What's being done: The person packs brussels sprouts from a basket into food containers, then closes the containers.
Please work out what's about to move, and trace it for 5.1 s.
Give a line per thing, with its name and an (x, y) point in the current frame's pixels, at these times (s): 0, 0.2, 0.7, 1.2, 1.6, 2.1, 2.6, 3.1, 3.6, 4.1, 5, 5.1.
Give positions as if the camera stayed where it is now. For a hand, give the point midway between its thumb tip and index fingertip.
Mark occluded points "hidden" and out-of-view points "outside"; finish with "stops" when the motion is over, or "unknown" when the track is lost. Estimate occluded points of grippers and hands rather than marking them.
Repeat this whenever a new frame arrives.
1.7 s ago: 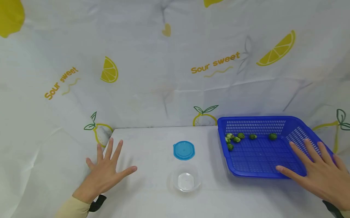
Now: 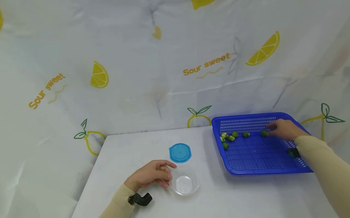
green brussels sprout: (264, 133) (264, 133) (264, 133) (264, 133) (256, 133) (214, 143) (185, 163) (180, 175) (179, 179) (179, 182) stops
right hand: (273, 132) (272, 132) (271, 133) (270, 134) (261, 134) (218, 145) (189, 164) (183, 176) (183, 183) (183, 186) (225, 143) (228, 143)

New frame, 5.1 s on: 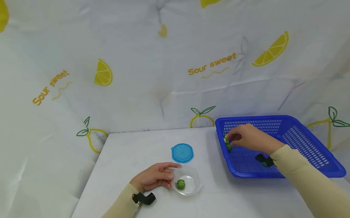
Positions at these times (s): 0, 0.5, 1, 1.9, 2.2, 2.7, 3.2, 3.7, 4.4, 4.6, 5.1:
green brussels sprout: (229, 147) (229, 147) (229, 147) (229, 147) (230, 146) (232, 141) (216, 141) (192, 156) (183, 171) (184, 173) (184, 175)
right hand: (232, 144) (234, 147) (232, 149) (232, 150) (234, 148) (235, 143) (219, 143) (195, 157) (187, 173) (187, 174) (187, 178)

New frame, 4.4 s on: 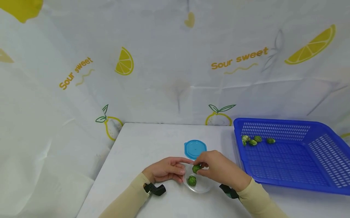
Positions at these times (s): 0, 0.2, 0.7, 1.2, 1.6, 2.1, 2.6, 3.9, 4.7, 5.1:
green brussels sprout: (196, 168) (197, 170) (196, 172) (200, 174) (203, 175) stops
green brussels sprout: (271, 140) (271, 140) (271, 140) (271, 140) (271, 140) (271, 140) (271, 140) (271, 140) (233, 142) (206, 153)
right hand: (200, 171) (200, 172) (200, 175) (200, 175) (219, 162) (266, 138) (274, 141) (274, 143) (237, 145) (212, 154)

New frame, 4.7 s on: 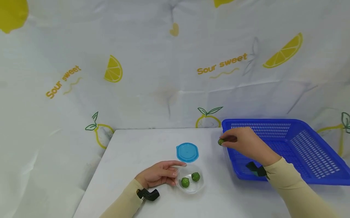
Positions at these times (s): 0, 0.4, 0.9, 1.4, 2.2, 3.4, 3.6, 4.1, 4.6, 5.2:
green brussels sprout: (221, 142) (197, 154) (188, 168) (188, 172) stops
right hand: (225, 145) (202, 155) (192, 170) (190, 174) (193, 171) (249, 137) (249, 138) (250, 139) (251, 140) (254, 141)

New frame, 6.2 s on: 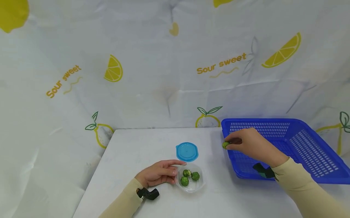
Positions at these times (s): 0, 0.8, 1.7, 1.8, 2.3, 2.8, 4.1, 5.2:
green brussels sprout: (225, 145) (190, 172) (188, 185) stops
right hand: (230, 147) (194, 174) (192, 188) (191, 188) (197, 174) (225, 148) (245, 142) (245, 144)

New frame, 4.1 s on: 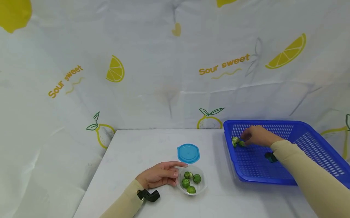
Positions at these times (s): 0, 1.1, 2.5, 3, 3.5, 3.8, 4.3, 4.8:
green brussels sprout: (242, 144) (241, 144) (232, 144) (202, 159) (194, 174) (194, 178) (194, 181) (196, 184)
right hand: (248, 144) (248, 146) (236, 147) (206, 161) (197, 177) (197, 181) (197, 185) (197, 185)

